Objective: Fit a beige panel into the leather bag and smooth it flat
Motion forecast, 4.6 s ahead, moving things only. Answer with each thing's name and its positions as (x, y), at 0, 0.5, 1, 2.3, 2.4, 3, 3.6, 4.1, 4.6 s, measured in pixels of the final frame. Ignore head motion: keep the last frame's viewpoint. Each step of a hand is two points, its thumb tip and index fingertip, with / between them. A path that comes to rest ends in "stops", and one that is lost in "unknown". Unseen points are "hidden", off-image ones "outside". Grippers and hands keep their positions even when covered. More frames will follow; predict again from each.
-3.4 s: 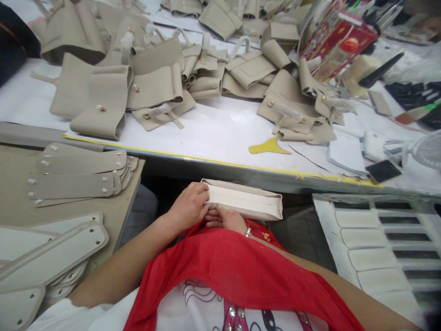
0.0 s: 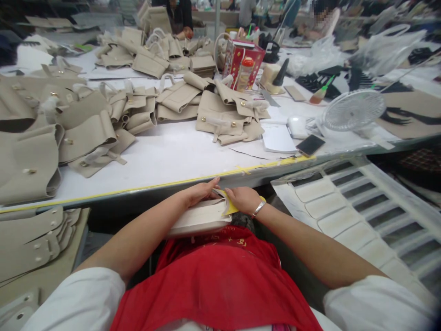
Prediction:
beige leather bag: (196, 217) (195, 220) (194, 223) (188, 219) (188, 219) (189, 220) (185, 221) (187, 221) (189, 220)
yellow plastic scraper: (235, 203) (236, 205) (234, 207) (254, 196) (259, 209) (246, 228) (241, 227) (238, 232) (238, 230)
left hand: (219, 177)/(223, 191) (221, 193)/(221, 202) (218, 199)/(214, 209) (224, 233)/(219, 198) (229, 233)/(223, 196) (225, 225)/(231, 197) (221, 223)/(229, 200) (233, 214)/(223, 190) (235, 203)/(231, 191)
right hand: (225, 190)/(231, 198) (220, 193)/(229, 199) (218, 197)/(227, 201) (244, 189)/(248, 196) (248, 208)/(252, 213) (241, 229)/(234, 223) (233, 226)/(228, 224) (228, 225)/(230, 225) (233, 221)/(232, 230)

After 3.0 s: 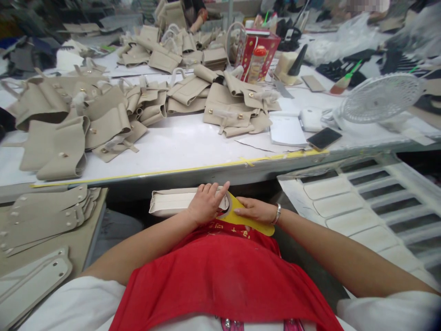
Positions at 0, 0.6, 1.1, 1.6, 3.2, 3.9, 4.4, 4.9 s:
yellow plastic scraper: (243, 215) (237, 214) (233, 218) (235, 217) (218, 166) (169, 178) (156, 181) (162, 183)
left hand: (222, 210)/(228, 183) (218, 208)/(226, 187) (229, 199)/(222, 177) (233, 190)/(231, 179) (216, 216)/(214, 190) (137, 190)/(159, 188) (128, 193)/(155, 187) (144, 197)/(156, 199)
right hand: (234, 212)/(230, 209) (227, 209)/(224, 208) (223, 208)/(226, 209) (228, 205)/(227, 214) (206, 164)/(210, 166) (152, 178)/(166, 179) (136, 189)/(154, 187) (139, 193)/(155, 190)

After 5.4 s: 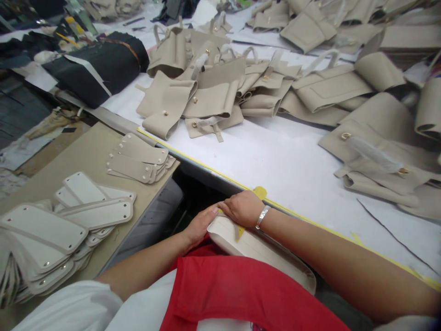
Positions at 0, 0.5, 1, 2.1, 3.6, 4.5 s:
beige leather bag: (262, 253) (256, 261) (249, 258) (255, 258) (267, 259) (255, 252)
yellow plastic scraper: (243, 216) (254, 229) (270, 256) (205, 253) hidden (298, 193)
left hand: (218, 208)/(226, 205) (222, 221)/(226, 207) (215, 216)/(223, 211) (201, 197)/(226, 209) (246, 218)/(235, 218) (215, 220)/(222, 207)
right hand: (218, 205)/(227, 209) (226, 213)/(239, 220) (254, 246)/(265, 252) (204, 253)/(206, 252) unknown

